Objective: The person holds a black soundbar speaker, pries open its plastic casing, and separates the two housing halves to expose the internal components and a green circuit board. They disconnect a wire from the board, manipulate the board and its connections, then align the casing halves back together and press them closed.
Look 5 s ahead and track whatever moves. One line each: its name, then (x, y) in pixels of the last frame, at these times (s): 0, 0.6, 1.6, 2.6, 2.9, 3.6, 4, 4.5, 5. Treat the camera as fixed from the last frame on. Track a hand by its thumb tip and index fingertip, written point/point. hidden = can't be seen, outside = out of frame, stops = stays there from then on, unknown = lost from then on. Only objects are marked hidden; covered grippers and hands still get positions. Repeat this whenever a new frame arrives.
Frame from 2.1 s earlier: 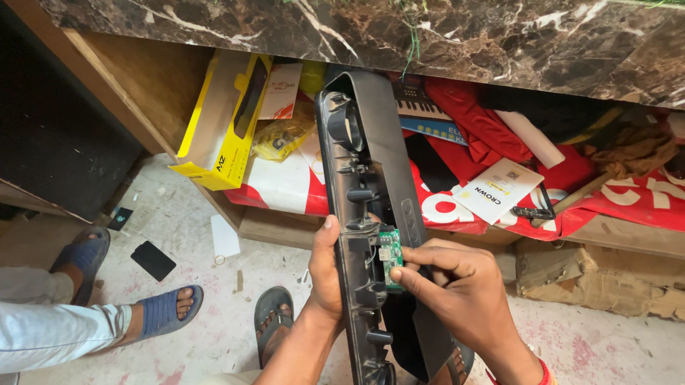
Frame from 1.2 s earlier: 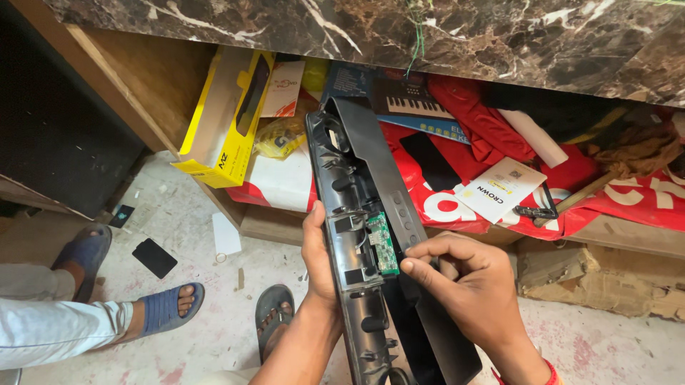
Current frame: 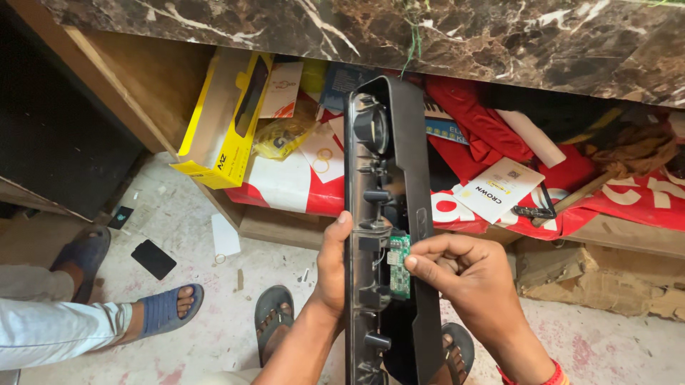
black soundbar front panel with green circuit board: (367, 241) (361, 245) (345, 241) (358, 233) (363, 231) (369, 237) (358, 234) stops
black soundbar housing shell: (415, 229) (416, 239) (454, 232) (405, 232) (409, 229) (420, 230) (442, 223) (444, 224) (427, 226)
left hand: (343, 210)/(386, 229) (333, 206)/(384, 225) (312, 191)/(377, 206) (339, 196)/(373, 212) (351, 197)/(376, 219) (355, 201)/(377, 225) (331, 192)/(363, 217) (328, 194)/(373, 200) (344, 194)/(377, 210)
right hand: (413, 261)/(411, 254) (441, 229)/(440, 238) (461, 233)/(439, 226) (404, 255)/(390, 227) (410, 256)/(394, 229) (438, 239)/(407, 236) (479, 232)/(451, 225) (460, 245)/(446, 224) (451, 232)/(419, 236)

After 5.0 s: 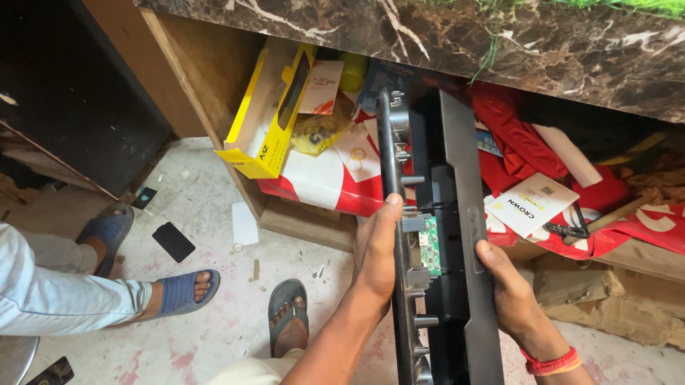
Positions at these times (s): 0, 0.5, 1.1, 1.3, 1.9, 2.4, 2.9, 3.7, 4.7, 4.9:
black soundbar housing shell: (460, 235) (448, 238) (450, 240) (447, 243) (448, 241) (447, 240) (447, 241) (448, 239) (444, 244) (441, 244)
left hand: (392, 196)/(421, 214) (398, 202)/(415, 227) (412, 206)/(416, 238) (415, 207)/(419, 231) (417, 207)/(418, 221) (417, 208)/(413, 213) (418, 210)/(404, 203) (418, 208)/(410, 201) (414, 210)/(402, 201) (412, 210)/(398, 201)
right hand: (486, 244)/(451, 244) (463, 250)/(432, 243) (464, 249)/(433, 248) (461, 249)/(431, 251) (461, 247)/(431, 246) (461, 249)/(428, 245) (460, 250)/(428, 244) (462, 250)/(428, 245) (450, 250)/(427, 242) (447, 251)/(425, 240)

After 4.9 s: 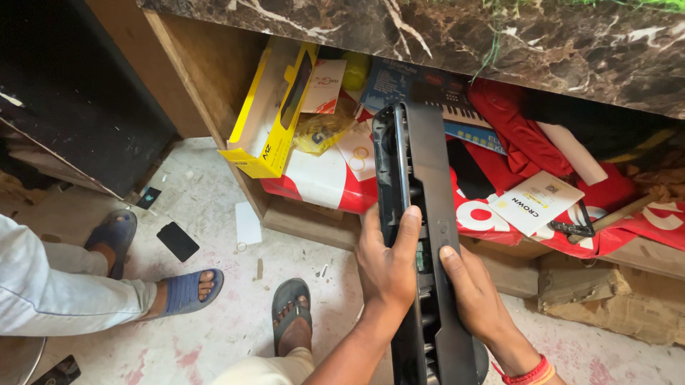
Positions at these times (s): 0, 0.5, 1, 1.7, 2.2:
left hand: (412, 210)/(399, 201) (412, 207)/(401, 201) (414, 205)/(410, 212) (412, 205)/(411, 211) (410, 205)/(415, 212)
right hand: (448, 251)/(426, 240) (452, 245)/(426, 248) (453, 244)/(425, 251) (454, 240)/(421, 253) (458, 240)/(426, 247)

